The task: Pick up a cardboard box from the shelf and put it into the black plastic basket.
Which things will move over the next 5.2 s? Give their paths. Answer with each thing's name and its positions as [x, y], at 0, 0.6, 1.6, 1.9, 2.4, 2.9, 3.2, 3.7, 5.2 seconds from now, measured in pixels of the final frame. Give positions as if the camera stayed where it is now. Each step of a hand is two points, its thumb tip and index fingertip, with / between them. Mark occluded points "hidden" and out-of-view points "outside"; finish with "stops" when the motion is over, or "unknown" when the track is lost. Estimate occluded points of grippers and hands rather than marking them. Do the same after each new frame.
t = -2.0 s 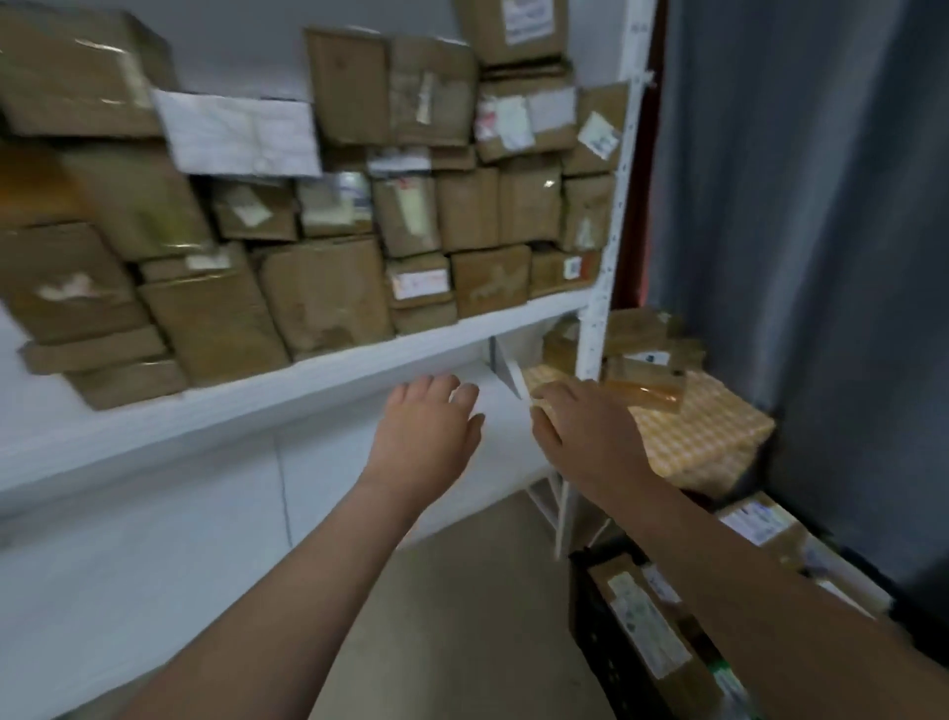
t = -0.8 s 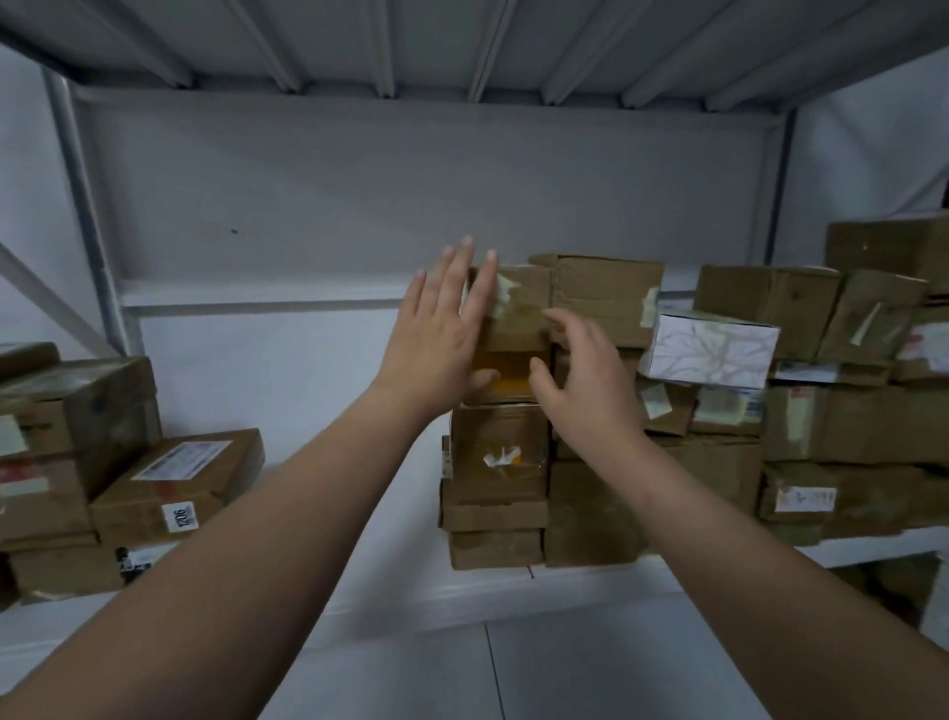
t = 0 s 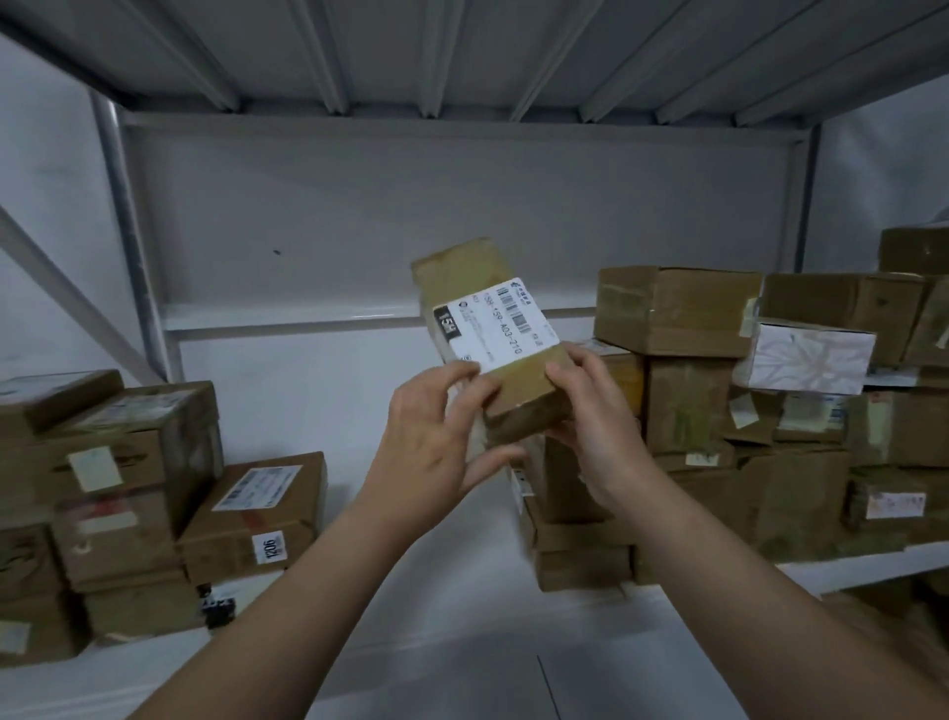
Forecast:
small taped cardboard box with 15H label: [489, 336] [436, 382] [311, 443] [283, 448] [274, 451] [290, 445] [289, 446] [303, 441] [257, 445]
left hand: [514, 436]/[485, 368] [352, 390]/[341, 365] [162, 496]/[150, 436] [137, 488]/[147, 408] [138, 483]/[143, 422] [113, 485]/[137, 422] [144, 481]/[141, 423] [158, 495]/[166, 440] [416, 429]/[405, 378]
right hand: [547, 362]/[538, 344] [508, 366]/[528, 357] [289, 508]/[311, 405] [239, 520]/[221, 431] [209, 476]/[239, 459] [244, 451]/[260, 409] [188, 465]/[244, 444] [297, 410]/[296, 416] [473, 410]/[471, 396]

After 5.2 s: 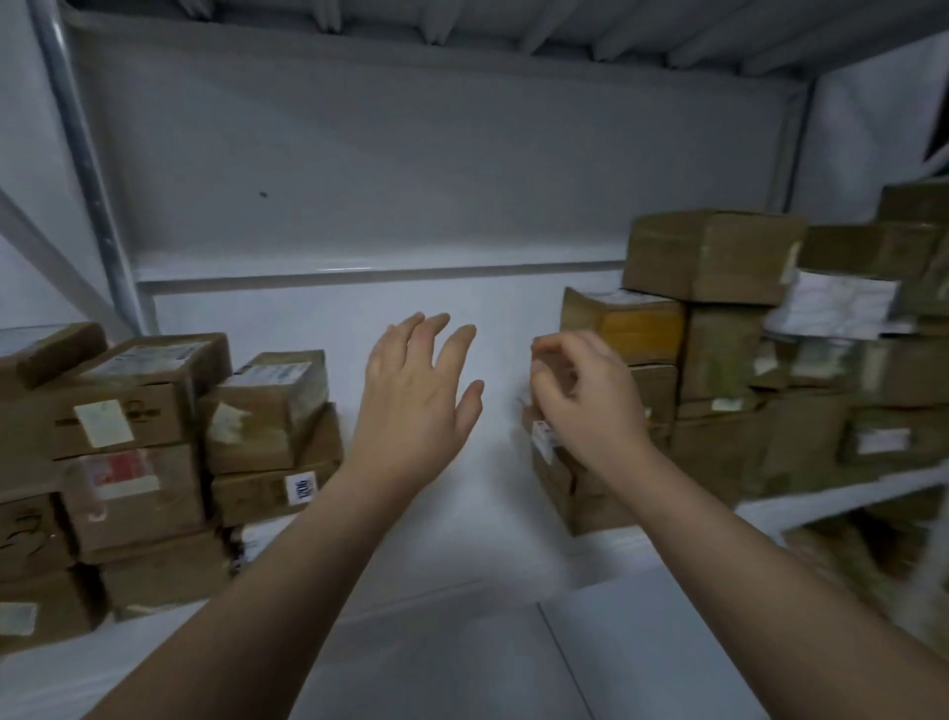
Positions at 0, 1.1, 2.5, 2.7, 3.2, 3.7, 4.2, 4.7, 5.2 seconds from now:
cardboard box marked 4-3-37: [712, 255] [804, 171] [454, 448] [427, 495] [399, 498] [398, 482] [413, 508] stops
small cardboard box with orange tape: [626, 325] [626, 325] [626, 325] [626, 325] [626, 325] [626, 325] [629, 326] [633, 305] [636, 304]
left hand: [474, 379]/[459, 326] [743, 227]/[747, 231] [430, 514]/[413, 470] [394, 550]/[391, 513] [365, 550]/[365, 512] [426, 497]/[427, 474] [624, 375]/[607, 331] [632, 339]/[619, 311] [647, 332]/[600, 307]
right hand: [535, 358]/[529, 343] [825, 212]/[822, 202] [470, 513]/[476, 447] [446, 533]/[447, 483] [409, 518]/[416, 481] [479, 475]/[474, 453] [682, 371]/[682, 346] [697, 324]/[702, 292] [688, 341]/[699, 324]

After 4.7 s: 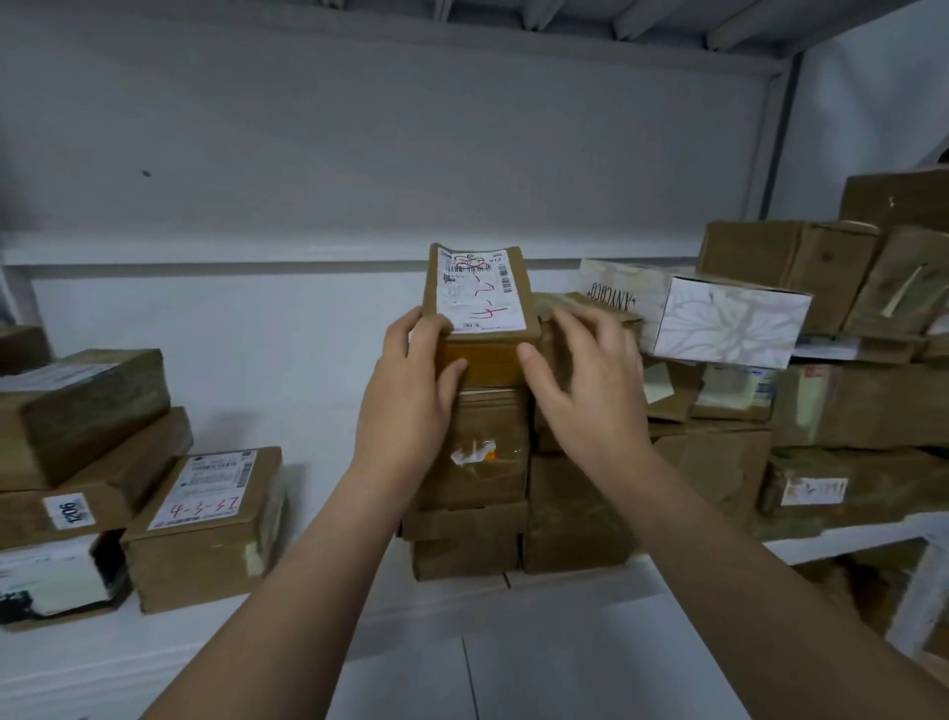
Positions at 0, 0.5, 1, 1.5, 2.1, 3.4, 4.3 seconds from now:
small cardboard box with orange tape: [480, 312] [467, 311] [375, 353] [238, 411] [218, 455] [199, 461] [199, 461]
cardboard box with large 502-602 label and torn sticker: [480, 448] [480, 448] [480, 448] [480, 448] [480, 448] [470, 423] [460, 380]
left hand: [460, 355]/[446, 319] [449, 349]/[404, 314] [318, 378]/[296, 359] [196, 426]/[208, 439] [87, 521]/[130, 446] [459, 377]/[442, 351] [422, 422]/[397, 399]
right hand: [526, 341]/[553, 299] [513, 362]/[540, 340] [446, 389]/[451, 341] [215, 496]/[276, 389] [243, 438]/[265, 413] [526, 430]/[539, 405] [499, 426]/[521, 428]

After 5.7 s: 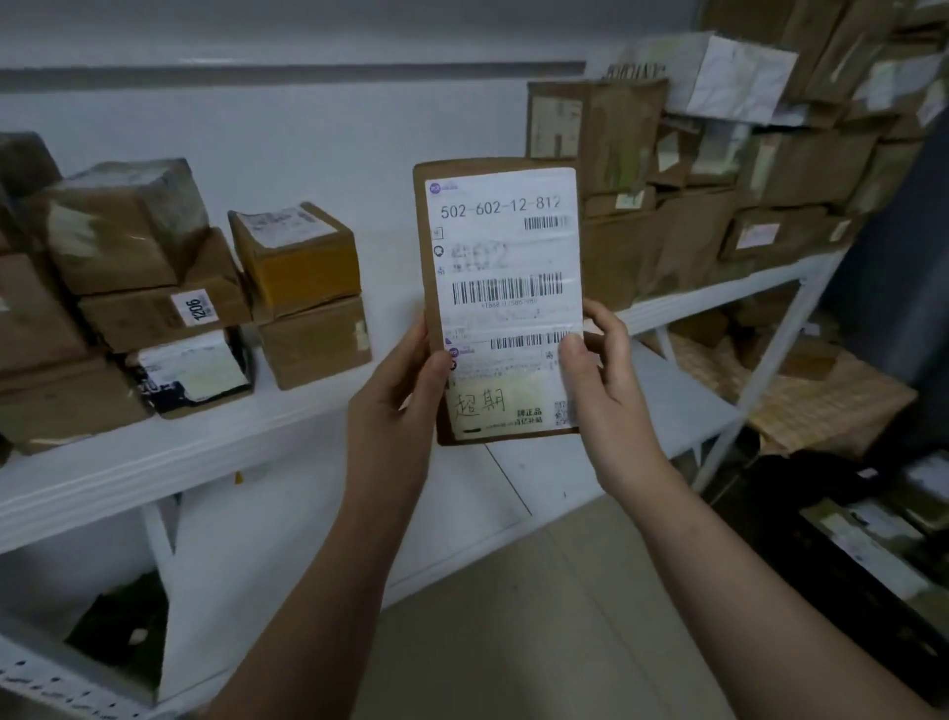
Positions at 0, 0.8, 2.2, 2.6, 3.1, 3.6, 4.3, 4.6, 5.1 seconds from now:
cardboard box with large 502-602 label and torn sticker: [501, 300] outside outside outside outside outside outside outside hidden
left hand: [441, 355]/[433, 305] outside outside outside outside outside outside outside [813, 232]/[790, 184]
right hand: [564, 334]/[569, 295] outside outside outside outside outside outside outside [831, 248]/[819, 216]

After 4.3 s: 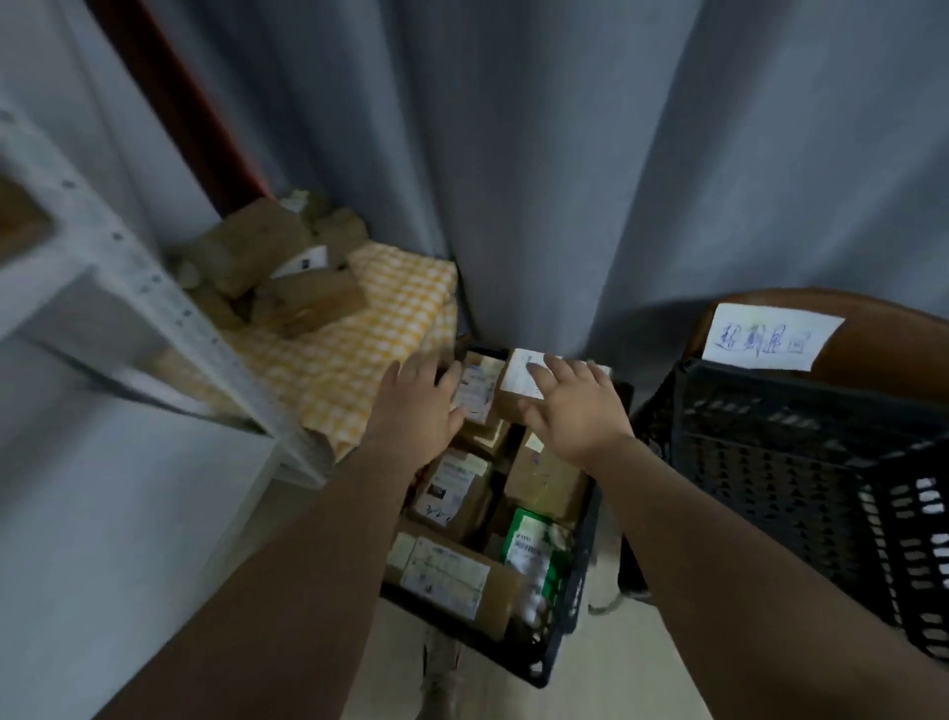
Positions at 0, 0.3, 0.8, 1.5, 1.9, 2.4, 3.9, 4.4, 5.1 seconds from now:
left hand: [465, 396]/[457, 351] [213, 488]/[162, 406] unknown
right hand: [522, 395]/[529, 359] [334, 452]/[334, 377] unknown

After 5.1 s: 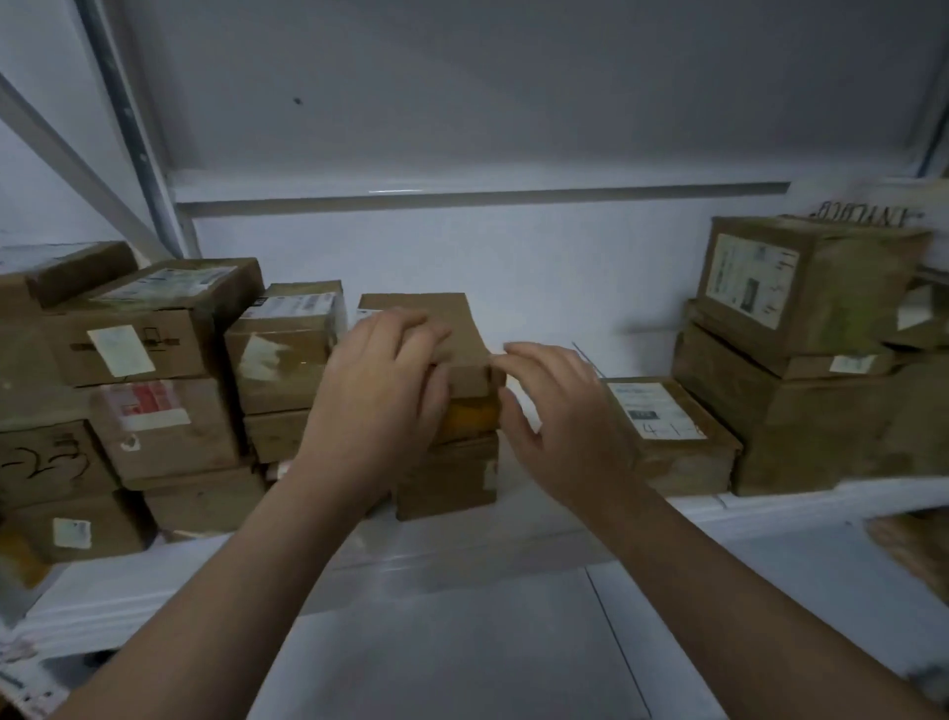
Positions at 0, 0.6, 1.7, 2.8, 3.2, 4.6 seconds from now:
flat cardboard mailer box: [430, 341] [420, 358] stops
cardboard box marked 4-1-6: [664, 434] [676, 434] [713, 429] [331, 211] [398, 295] [543, 276]
white patterned box: [875, 205] [875, 205] [875, 205] [875, 205] [875, 205] outside
left hand: [435, 366]/[433, 330] [666, 424]/[622, 415] [729, 540]/[664, 456] [280, 233]/[256, 149] [382, 292]/[363, 253] [853, 285]/[818, 218]
right hand: [509, 388]/[496, 361] [747, 477]/[737, 448] [752, 514]/[770, 440] [359, 251]/[380, 161] [419, 316]/[430, 258] outside

